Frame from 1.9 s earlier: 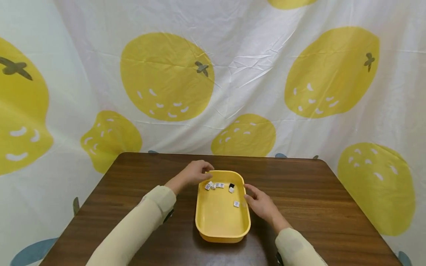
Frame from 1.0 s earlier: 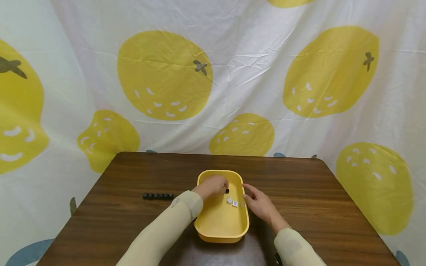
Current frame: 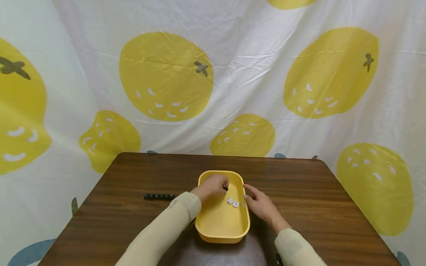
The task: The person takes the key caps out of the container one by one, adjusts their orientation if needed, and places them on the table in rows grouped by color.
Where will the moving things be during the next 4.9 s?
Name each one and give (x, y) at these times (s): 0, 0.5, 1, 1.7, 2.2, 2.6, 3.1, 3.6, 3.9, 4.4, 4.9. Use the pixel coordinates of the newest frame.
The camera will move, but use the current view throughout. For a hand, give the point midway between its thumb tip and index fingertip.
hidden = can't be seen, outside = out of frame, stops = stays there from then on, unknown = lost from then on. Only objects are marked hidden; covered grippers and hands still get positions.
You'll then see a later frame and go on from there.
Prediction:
black keycap: (226, 188) (224, 183) (203, 174) (141, 185) (139, 194) (140, 195) (140, 194) (137, 191) (136, 190) (141, 195) (141, 196)
left hand: (227, 187) (227, 182) (207, 174) (151, 183) (149, 192) (148, 193) (148, 192) (147, 187) (145, 188) (147, 193) (148, 193)

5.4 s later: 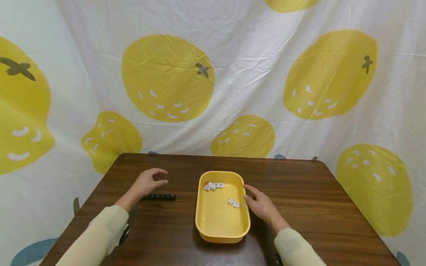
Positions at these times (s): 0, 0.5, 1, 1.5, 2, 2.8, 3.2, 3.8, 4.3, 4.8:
white keycap: (230, 201) (230, 201) (230, 201) (229, 196) (205, 183) (173, 212) stops
left hand: (173, 175) (224, 187) (233, 196) (230, 194) (208, 182) (179, 208) (177, 209) (183, 196) (220, 188) (235, 194)

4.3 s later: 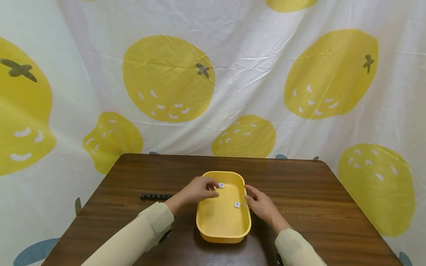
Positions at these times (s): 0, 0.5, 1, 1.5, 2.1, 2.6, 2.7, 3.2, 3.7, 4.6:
white keycap: (237, 205) (237, 205) (238, 205) (231, 206) (230, 204) (217, 190) (210, 189) (171, 199) (165, 210) (167, 212)
left hand: (221, 188) (236, 194) (238, 202) (231, 202) (231, 200) (219, 188) (212, 188) (177, 195) (171, 207) (173, 206)

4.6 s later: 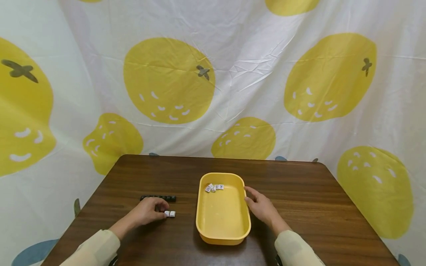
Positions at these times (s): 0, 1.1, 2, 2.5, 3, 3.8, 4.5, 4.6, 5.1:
white keycap: (213, 189) (213, 189) (215, 189) (216, 182) (210, 182) (161, 204) (160, 213) stops
left hand: (173, 207) (217, 182) (218, 185) (218, 180) (213, 181) (169, 200) (167, 210) (167, 210) (170, 203)

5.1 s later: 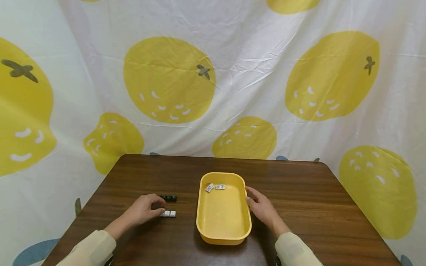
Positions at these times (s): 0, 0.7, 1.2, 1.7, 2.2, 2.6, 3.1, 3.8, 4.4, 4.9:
white keycap: (208, 189) (208, 189) (208, 189) hidden hidden hidden (212, 179) (168, 191) (154, 213) (156, 213)
left hand: (171, 203) (205, 180) (213, 182) (212, 188) (210, 188) (212, 188) (216, 177) (175, 189) (160, 209) (161, 210)

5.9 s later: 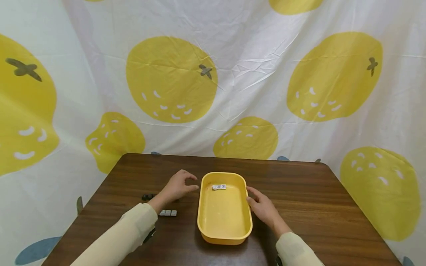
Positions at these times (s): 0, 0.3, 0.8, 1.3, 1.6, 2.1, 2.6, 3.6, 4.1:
white keycap: (214, 188) (214, 188) (214, 188) (216, 187) (216, 187) (216, 183) (197, 183) (150, 210) (152, 212)
left hand: (200, 181) (213, 180) (219, 182) (217, 185) (218, 185) (218, 181) (201, 181) (157, 206) (159, 209)

